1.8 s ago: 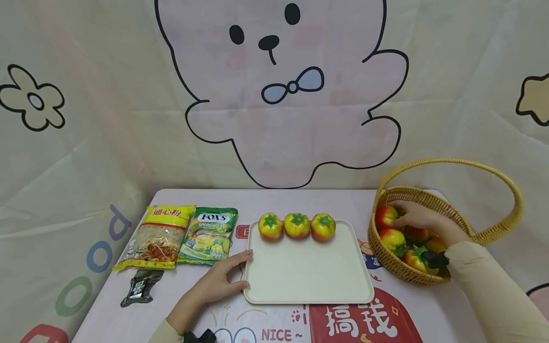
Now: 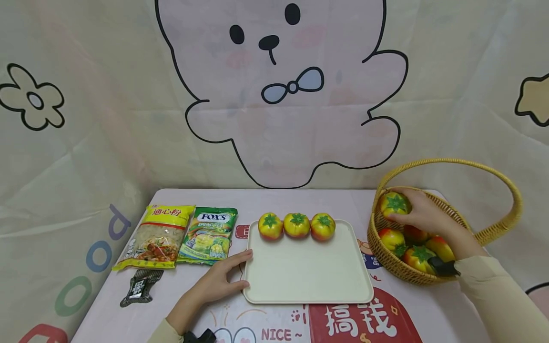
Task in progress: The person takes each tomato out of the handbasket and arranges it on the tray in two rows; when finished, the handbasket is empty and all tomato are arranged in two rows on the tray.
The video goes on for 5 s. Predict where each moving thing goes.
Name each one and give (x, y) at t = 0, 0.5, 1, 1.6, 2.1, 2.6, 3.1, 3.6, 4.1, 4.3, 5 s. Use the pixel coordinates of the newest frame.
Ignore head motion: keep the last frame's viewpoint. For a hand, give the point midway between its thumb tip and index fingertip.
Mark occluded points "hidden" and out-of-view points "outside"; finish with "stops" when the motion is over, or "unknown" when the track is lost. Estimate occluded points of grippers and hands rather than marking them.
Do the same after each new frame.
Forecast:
yellow-red tomato: (395, 205) (399, 208) (390, 213) (358, 221) (347, 224) (345, 225) stops
right hand: (394, 203) (400, 205) (393, 210) (361, 218) (349, 221) (349, 220) (348, 222) (347, 222) (348, 223) (348, 222) (361, 216)

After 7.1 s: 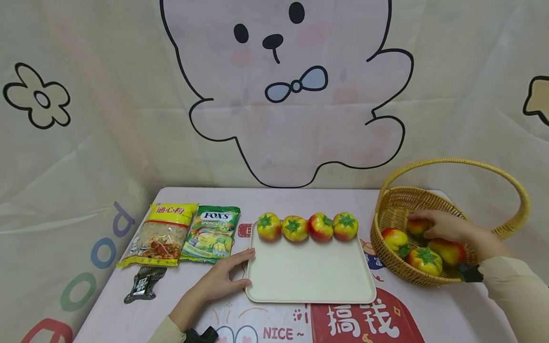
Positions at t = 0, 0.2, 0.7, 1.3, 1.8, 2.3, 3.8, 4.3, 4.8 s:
yellow-red tomato: (420, 227) (420, 226) (421, 225) (420, 223) (413, 214) (404, 215) (309, 246) (287, 257) (274, 259)
right hand: (421, 228) (423, 226) (425, 220) (420, 220) (413, 212) (406, 212) (313, 245) (290, 255) (276, 256)

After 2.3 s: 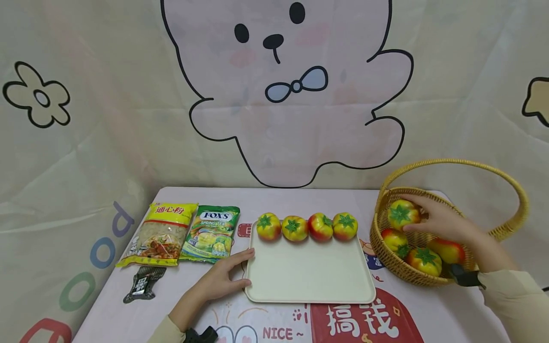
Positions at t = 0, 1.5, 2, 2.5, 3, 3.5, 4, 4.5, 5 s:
yellow-red tomato: (403, 215) (309, 246) (287, 257) (274, 259) (269, 261) stops
right hand: (405, 212) (312, 245) (289, 255) (276, 256) (272, 258) (272, 259) (272, 259) (273, 259) (276, 258)

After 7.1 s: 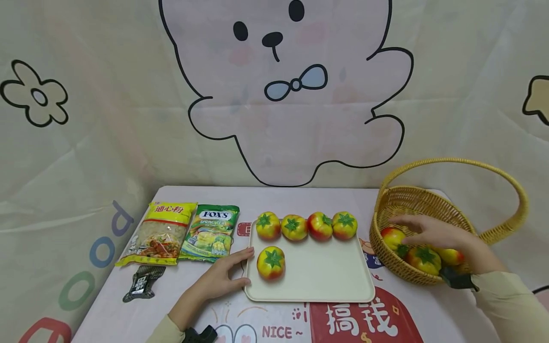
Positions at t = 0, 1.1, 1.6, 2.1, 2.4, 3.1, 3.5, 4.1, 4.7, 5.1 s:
yellow-red tomato: (394, 241) (394, 240) (394, 239) (394, 233) (394, 230) (391, 225) (376, 230) (338, 245) (308, 254) (303, 260)
right hand: (400, 233) (397, 240) (396, 240) (395, 236) (393, 232) (391, 225) (376, 229) (338, 242) (308, 251) (304, 257)

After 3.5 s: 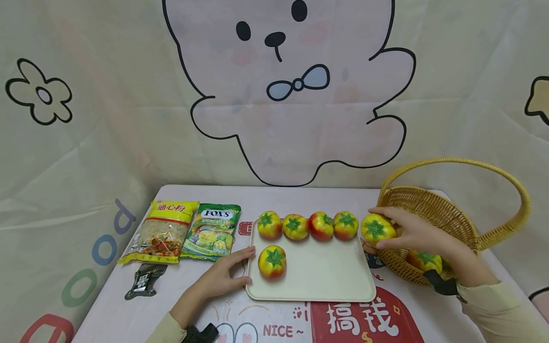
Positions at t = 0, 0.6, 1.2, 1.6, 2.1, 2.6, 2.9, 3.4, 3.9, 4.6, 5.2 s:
yellow-red tomato: (377, 230) (339, 244) (309, 254) (305, 259) stops
right hand: (377, 229) (340, 241) (310, 250) (305, 256) (300, 259) (303, 259) (303, 259) (312, 257) (328, 248) (381, 239) (429, 237)

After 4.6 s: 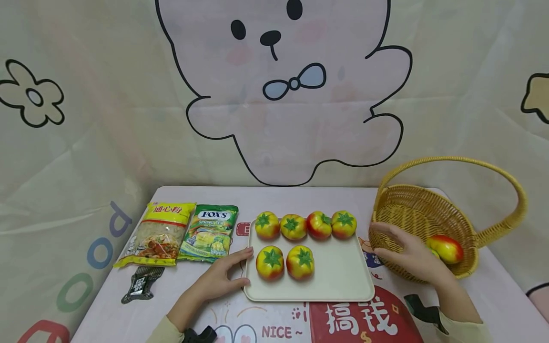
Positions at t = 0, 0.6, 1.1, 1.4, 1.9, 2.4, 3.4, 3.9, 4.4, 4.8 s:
yellow-red tomato: (446, 250) (446, 250) (444, 247) (442, 248) (440, 244) (440, 239) (416, 234) (384, 234) (357, 241) (345, 247)
right hand: (379, 238) (427, 236) (442, 243) (445, 247) (444, 245) (444, 239) (421, 233) (390, 234) (364, 240) (351, 247)

